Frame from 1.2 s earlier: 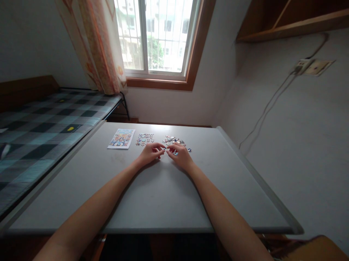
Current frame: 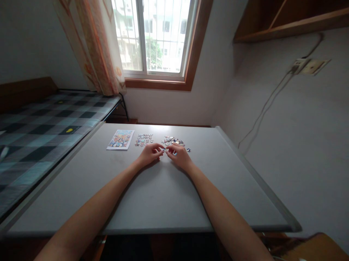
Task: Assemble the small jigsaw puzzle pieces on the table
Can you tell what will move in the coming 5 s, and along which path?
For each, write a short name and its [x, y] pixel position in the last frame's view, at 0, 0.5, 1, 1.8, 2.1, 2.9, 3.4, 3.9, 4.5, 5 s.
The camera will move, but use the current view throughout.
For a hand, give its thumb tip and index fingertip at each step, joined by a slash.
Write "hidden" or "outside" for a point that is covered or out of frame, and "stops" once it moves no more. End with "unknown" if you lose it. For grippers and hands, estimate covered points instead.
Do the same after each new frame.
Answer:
small jigsaw piece: [165, 150] [165, 150] [165, 150] [164, 150] [161, 153] [160, 153] [138, 147] stops
left hand: [165, 152]/[164, 150] [165, 152]/[164, 150] [165, 153]/[165, 150] [154, 152]/[152, 151] [155, 158]/[152, 158] [166, 168]/[163, 154] [147, 161]/[141, 152] [144, 159]/[137, 150] [147, 158]/[139, 149] [148, 158]/[140, 152]

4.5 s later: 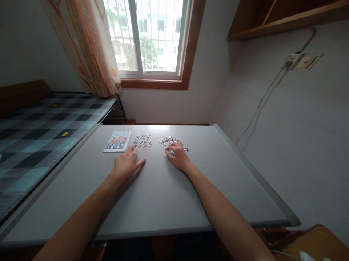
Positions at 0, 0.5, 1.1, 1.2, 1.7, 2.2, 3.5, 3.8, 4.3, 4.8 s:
left hand: [145, 159]/[137, 150] [145, 158]/[138, 153] [154, 163]/[154, 155] stops
right hand: [166, 151]/[164, 151] [166, 151]/[164, 152] [168, 149]/[167, 150] [173, 146]/[171, 146] [184, 143]/[182, 144] [189, 143]/[188, 143] [183, 145]/[182, 147] stops

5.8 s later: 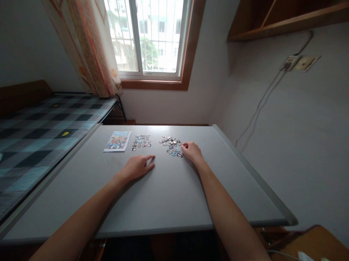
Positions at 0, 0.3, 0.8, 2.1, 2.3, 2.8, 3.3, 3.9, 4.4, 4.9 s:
left hand: [154, 164]/[154, 157] [141, 152]/[138, 149] [143, 156]/[138, 153] [149, 160]/[147, 153] stops

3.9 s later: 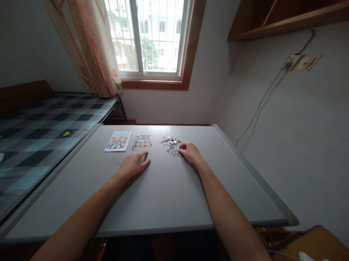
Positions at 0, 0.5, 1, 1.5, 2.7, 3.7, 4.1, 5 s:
right hand: [179, 150]/[179, 150] [179, 151]/[178, 149] [179, 151]/[178, 149] [179, 151]/[178, 149] [179, 150]/[178, 148] [181, 143]/[180, 141] [183, 141]/[181, 138] [185, 141]/[180, 139]

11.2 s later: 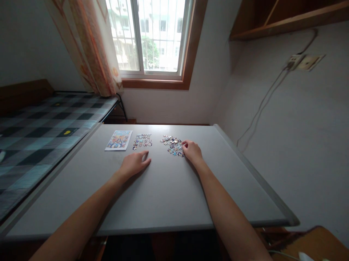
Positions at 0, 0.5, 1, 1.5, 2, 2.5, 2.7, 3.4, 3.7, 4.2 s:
small bluish jigsaw piece: hidden hidden [177, 147] [181, 146] [181, 147] [173, 145] [160, 153] [158, 156] [157, 155] [156, 153]
left hand: [150, 159]/[148, 152] [150, 159]/[148, 152] [150, 159]/[148, 152] [150, 159]/[148, 152] [150, 159]/[148, 152] [152, 157]/[152, 152] [155, 156]/[155, 151] [155, 158]/[155, 158] [154, 157]/[155, 157] [153, 155]/[153, 156]
right hand: [183, 146]/[181, 145] [175, 149]/[175, 148] [174, 148]/[175, 145] [180, 147]/[181, 145] [182, 148]/[181, 146] [173, 146]/[172, 146] [162, 152]/[160, 151] [160, 154]/[158, 153] stops

